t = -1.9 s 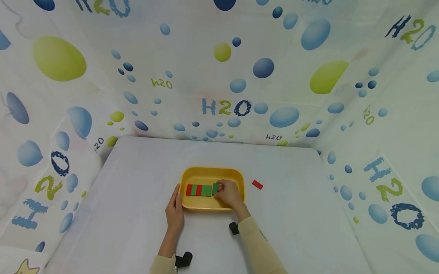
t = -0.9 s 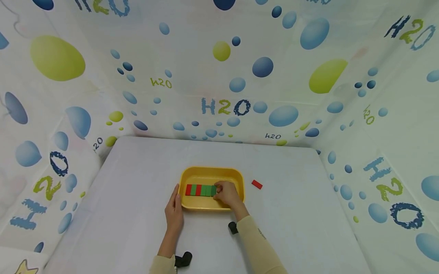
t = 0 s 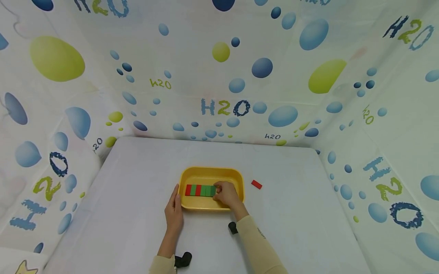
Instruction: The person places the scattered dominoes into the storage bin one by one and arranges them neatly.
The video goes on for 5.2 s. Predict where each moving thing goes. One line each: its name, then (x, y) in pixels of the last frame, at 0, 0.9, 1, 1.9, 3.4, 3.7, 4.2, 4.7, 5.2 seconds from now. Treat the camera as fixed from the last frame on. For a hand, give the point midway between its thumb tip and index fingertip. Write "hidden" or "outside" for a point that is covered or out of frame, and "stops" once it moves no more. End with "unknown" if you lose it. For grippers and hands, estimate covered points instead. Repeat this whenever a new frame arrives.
right hand: (208, 192) (208, 192) (208, 192) (227, 173) (253, 182) (251, 183) (250, 185) (252, 187) (252, 188)

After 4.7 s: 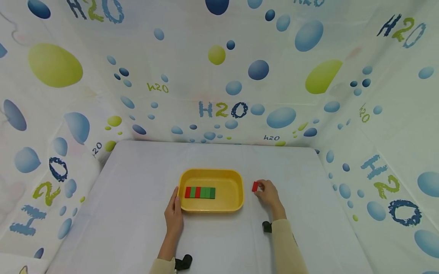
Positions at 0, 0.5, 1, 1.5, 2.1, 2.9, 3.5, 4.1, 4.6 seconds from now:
red domino: (255, 186) (255, 188) (257, 191) (260, 190) (258, 180) (242, 175) (227, 181) (220, 186) (219, 190)
right hand: (251, 188) (251, 189) (253, 192) (255, 191) (253, 182) (237, 176) (223, 181) (215, 186) (214, 190)

